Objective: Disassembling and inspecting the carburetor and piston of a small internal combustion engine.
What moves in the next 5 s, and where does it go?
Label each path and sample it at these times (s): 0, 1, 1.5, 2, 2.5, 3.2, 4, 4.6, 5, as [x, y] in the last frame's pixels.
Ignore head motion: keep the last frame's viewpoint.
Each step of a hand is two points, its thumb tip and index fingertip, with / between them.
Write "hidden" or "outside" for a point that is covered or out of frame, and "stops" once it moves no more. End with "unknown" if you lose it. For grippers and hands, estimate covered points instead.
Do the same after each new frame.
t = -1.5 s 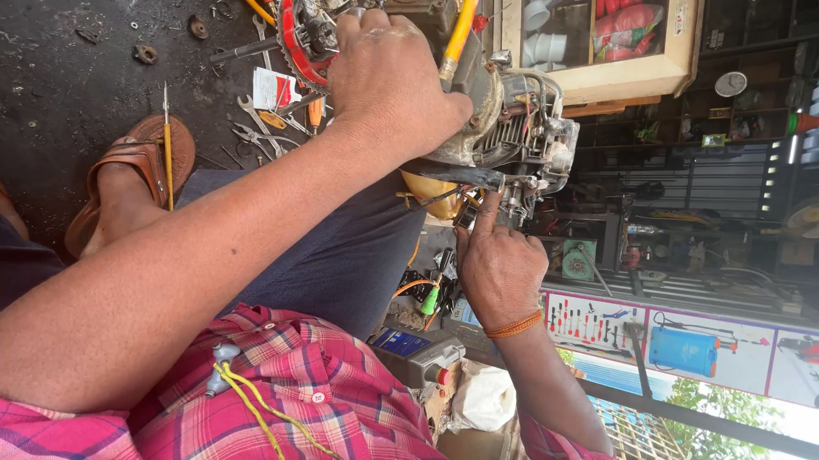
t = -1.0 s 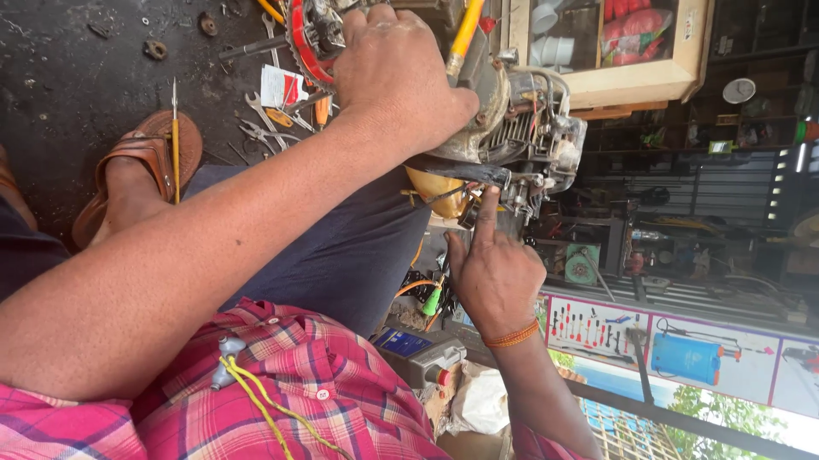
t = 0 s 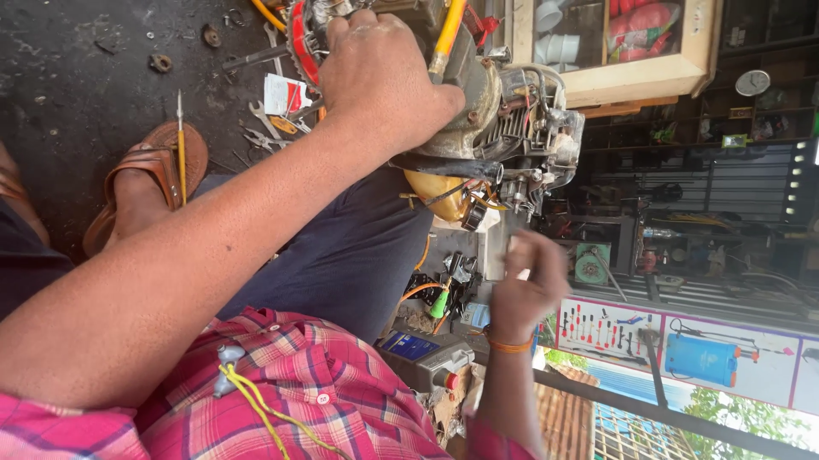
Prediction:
small metal engine with yellow tank: [493, 112] [355, 20] outside outside outside stops
small metal carburetor: [522, 192] [290, 85] [199, 43] [190, 59] [186, 37] stops
left hand: [442, 93]/[381, 34] outside outside outside outside [123, 86]/[100, 84] [153, 136]/[147, 144] [152, 130]/[149, 132] [149, 128]/[148, 133]
right hand: [493, 237]/[503, 223] [412, 68]/[395, 53] [246, 4]/outside outside outside [212, 162]/[208, 139] [178, 136]/[176, 130] [177, 137]/[173, 131] [184, 129]/[180, 124]

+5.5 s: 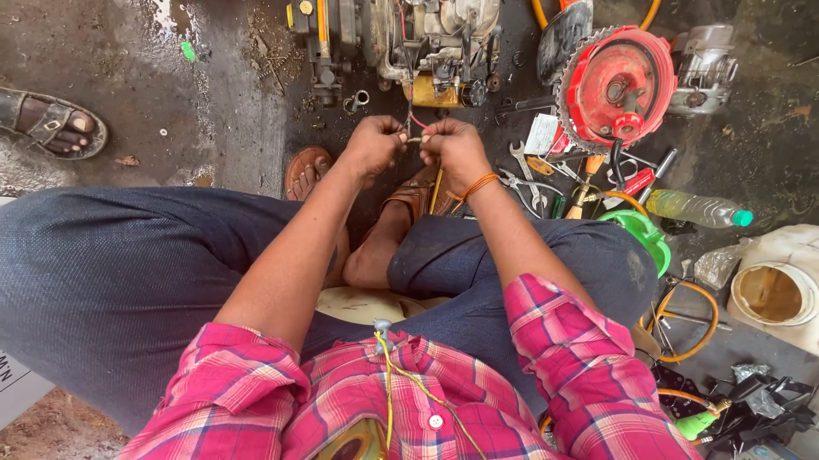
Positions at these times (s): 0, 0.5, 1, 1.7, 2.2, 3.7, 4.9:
left hand: [407, 136]/[408, 138] [408, 140]/[406, 139] [378, 160]/[361, 141] unknown
right hand: [425, 139]/[424, 134] [424, 141]/[425, 138] [421, 137]/[431, 129] [438, 143]/[450, 130] [542, 188]/[551, 183] [603, 143]/[591, 140] [660, 315]/[690, 295]

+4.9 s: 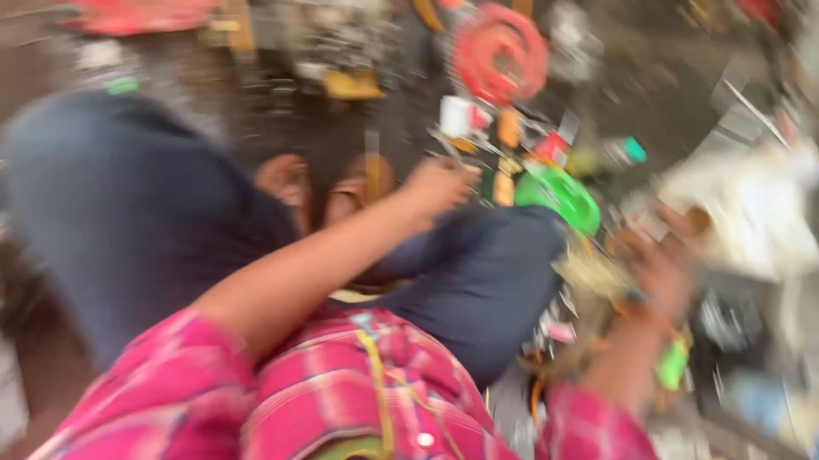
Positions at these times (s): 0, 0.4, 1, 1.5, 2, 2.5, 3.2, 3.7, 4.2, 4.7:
blue T-handle socket wrench: hidden [627, 243] [514, 213] [397, 183] [406, 186] [401, 190] [408, 184] [411, 189] [382, 194] [370, 188]
left hand: [474, 171]/[468, 180] [439, 180]/[435, 189] [462, 143]/[461, 151] [368, 94]/[377, 88] [374, 95]/[377, 87] [385, 91]/[376, 89] [382, 84]/[390, 96] [402, 88]/[398, 92] [359, 104]/[366, 108] [363, 128]/[367, 129]
right hand: [638, 234]/[660, 211] [587, 250]/[620, 243] [713, 238]/[703, 226] [442, 231]/[404, 207] [406, 243]/[408, 222] [399, 236]/[394, 227] [417, 224]/[423, 218] [402, 225]/[411, 207] [382, 235]/[373, 220] [385, 226]/[386, 229]

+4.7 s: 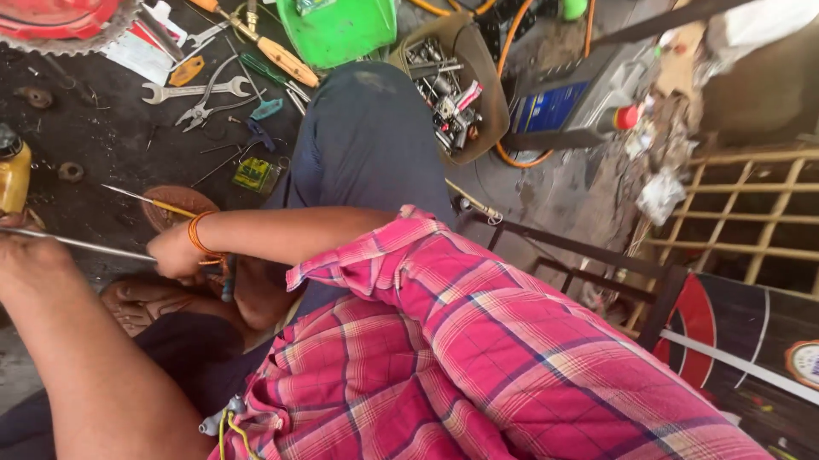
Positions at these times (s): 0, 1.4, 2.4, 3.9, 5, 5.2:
blue T-handle socket wrench: [109, 250] [73, 279] [100, 270] [98, 239] [43, 217] [51, 214]
left hand: outside/[2, 196] outside outside outside outside outside
right hand: [167, 276]/[176, 270] [136, 309]/[115, 301] [174, 306]/[169, 269] [158, 276]/[155, 256] [86, 229]/[79, 247] [92, 228]/[94, 235]

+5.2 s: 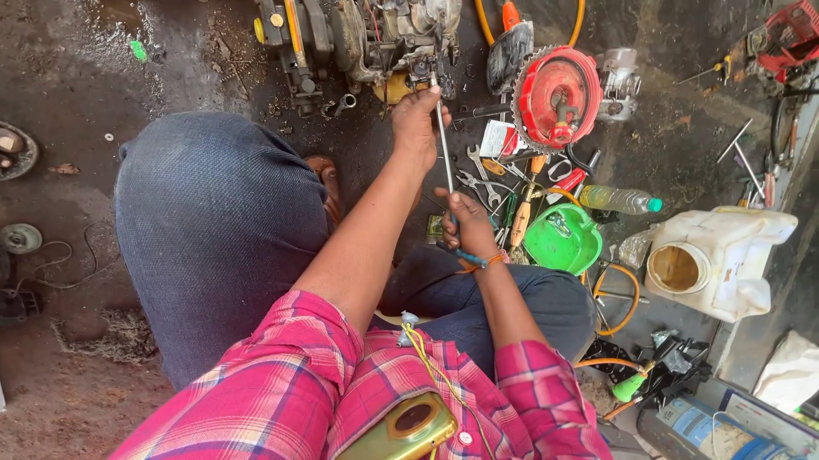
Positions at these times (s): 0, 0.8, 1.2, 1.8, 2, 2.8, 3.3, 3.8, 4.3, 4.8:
blue T-handle socket wrench: [448, 172] [453, 178] [447, 182] [440, 176] [440, 176] [427, 184] [429, 191] [437, 193] [442, 194] [444, 177]
left hand: [436, 87]/[435, 93] [432, 73]/[443, 86] [447, 78]/[440, 92] [430, 87]/[446, 93] [435, 88]/[447, 92] [450, 99]/[437, 97] [447, 98]/[439, 99] [444, 92]/[441, 104] [449, 96]/[447, 105] [448, 84]/[447, 92]
right hand: [456, 195]/[436, 192] [466, 228]/[477, 212] [451, 254]/[464, 206] [446, 227]/[438, 214] [439, 229]/[442, 218] [430, 227]/[429, 214] [434, 237]/[432, 225] [439, 245]/[439, 230] [441, 253]/[445, 241] [439, 247]/[447, 235]

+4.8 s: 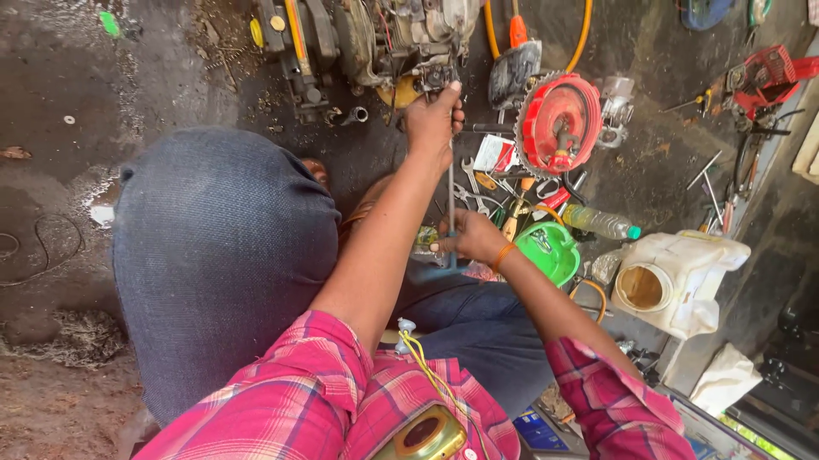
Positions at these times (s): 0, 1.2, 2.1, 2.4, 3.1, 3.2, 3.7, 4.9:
blue T-handle socket wrench: [450, 181] [447, 186] [433, 204] [433, 226] [420, 211] stops
small metal carburetor: [436, 77] [436, 77] hidden hidden [455, 88] [451, 80] [448, 104] [429, 144]
left hand: [457, 85]/[455, 92] [455, 85]/[453, 95] [396, 116]/[394, 122] [537, 133]/[539, 130] [404, 76]/[391, 79] [398, 74]/[387, 78] [410, 77]/[407, 81] [417, 74]/[412, 89]
right hand: [435, 248]/[442, 236] [440, 243]/[440, 231] [456, 240]/[460, 232] [441, 241]/[442, 232] [426, 105]/[445, 73] [420, 86]/[442, 57] [419, 107]/[422, 95] [408, 168]/[412, 146]

